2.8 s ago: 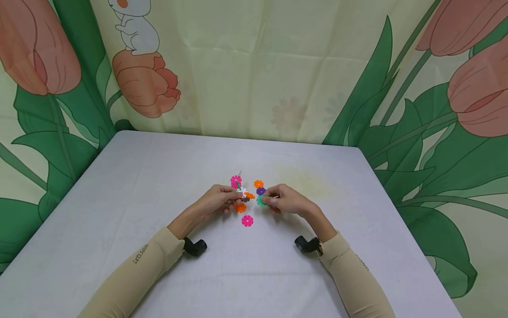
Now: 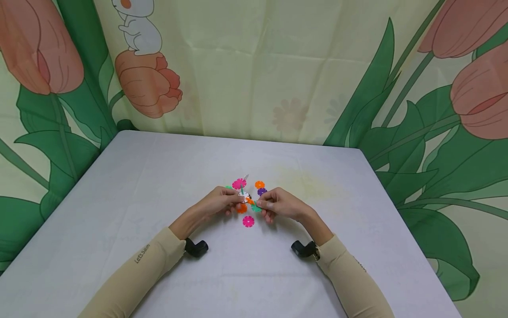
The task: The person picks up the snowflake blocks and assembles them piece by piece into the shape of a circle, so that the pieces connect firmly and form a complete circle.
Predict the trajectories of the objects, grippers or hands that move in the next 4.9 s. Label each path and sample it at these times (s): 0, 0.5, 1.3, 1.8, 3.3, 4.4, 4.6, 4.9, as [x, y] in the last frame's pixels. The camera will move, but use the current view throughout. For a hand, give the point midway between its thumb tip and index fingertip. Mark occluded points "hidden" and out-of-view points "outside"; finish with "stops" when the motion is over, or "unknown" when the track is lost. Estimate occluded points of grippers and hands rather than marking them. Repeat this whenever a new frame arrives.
multicolored snowflake block chain: [244, 193] [242, 187] [239, 185] stops
mint green snowflake block: [256, 207] [254, 201] [249, 200] [244, 195] stops
pink snowflake block: [248, 221] [248, 221] [248, 221] [248, 221] [253, 214] [253, 199] stops
right hand: [260, 211] [258, 204] [255, 204] [251, 222] [256, 220] [256, 204] stops

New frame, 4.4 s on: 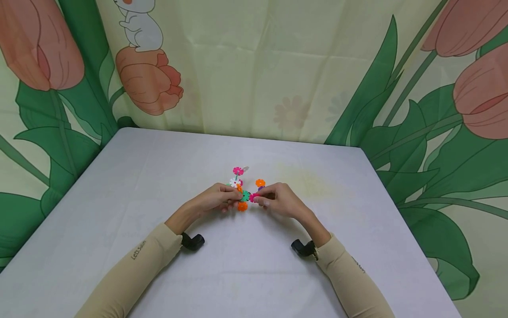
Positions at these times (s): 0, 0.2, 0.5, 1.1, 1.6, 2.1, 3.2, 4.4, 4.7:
mint green snowflake block: [246, 196] [246, 196] [245, 195] [245, 195] [244, 195] [245, 196] [245, 191] [240, 186] [240, 186]
right hand: [257, 202] [257, 202] [257, 202] [256, 202] [255, 201] [254, 202] [254, 197] [265, 192] [269, 192]

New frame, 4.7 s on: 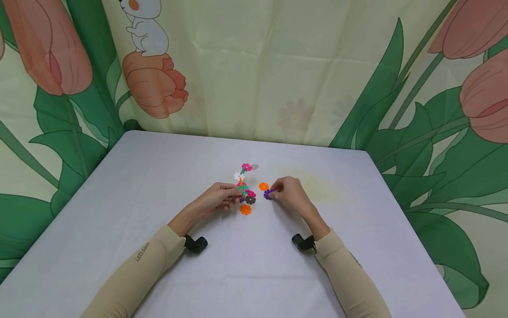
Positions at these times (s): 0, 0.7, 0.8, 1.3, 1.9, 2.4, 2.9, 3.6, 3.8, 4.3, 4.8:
purple snowflake block: [268, 194] [263, 198] [262, 198] [261, 200] [258, 200] [258, 201] [257, 201] [257, 202] [256, 199] [251, 197] [250, 197]
right hand: [272, 195] [269, 202] [269, 203] [267, 204] [264, 205] [264, 205] [264, 206] [262, 207] [263, 204] [257, 202] [258, 202]

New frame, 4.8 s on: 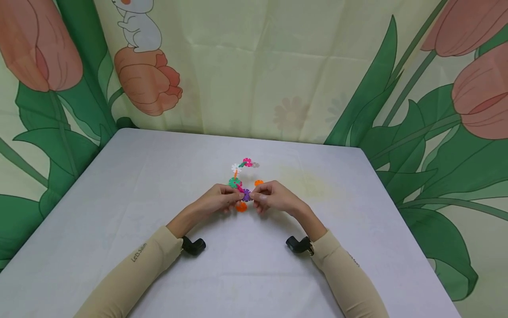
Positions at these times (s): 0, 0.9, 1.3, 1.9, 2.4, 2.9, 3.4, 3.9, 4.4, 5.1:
orange snowflake block: [259, 183] [260, 184] [263, 187] [261, 190] [256, 191] [253, 194] stops
right hand: [254, 200] [261, 186] [267, 190] [266, 195] [260, 195] [257, 198] stops

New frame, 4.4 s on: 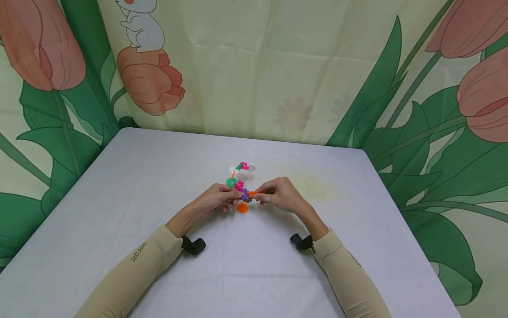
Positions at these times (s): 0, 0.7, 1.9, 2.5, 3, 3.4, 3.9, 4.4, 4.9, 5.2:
purple snowflake block: [245, 194] [244, 196] [239, 184] stops

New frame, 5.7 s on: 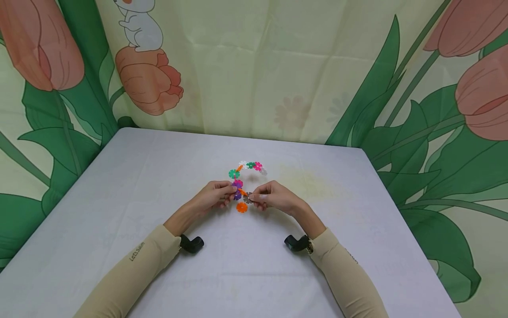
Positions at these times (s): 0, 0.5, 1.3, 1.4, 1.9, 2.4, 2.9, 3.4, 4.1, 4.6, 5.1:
orange snowflake block: [242, 193] [242, 193] [240, 189] [240, 189] [237, 183] stops
gray-brown snowflake block: [248, 198] [246, 198] [244, 195] [243, 195] [241, 190] stops
orange snowflake block: [242, 208] [242, 208] [242, 208] [242, 208] [242, 208] [243, 207] [250, 209] [252, 210] [249, 194] stops
left hand: [238, 192] [239, 191] [243, 202] [243, 201] [240, 196] stops
right hand: [253, 201] [251, 203] [249, 200] [248, 200] [246, 208] [244, 211] [253, 209] [257, 214] [253, 199] stops

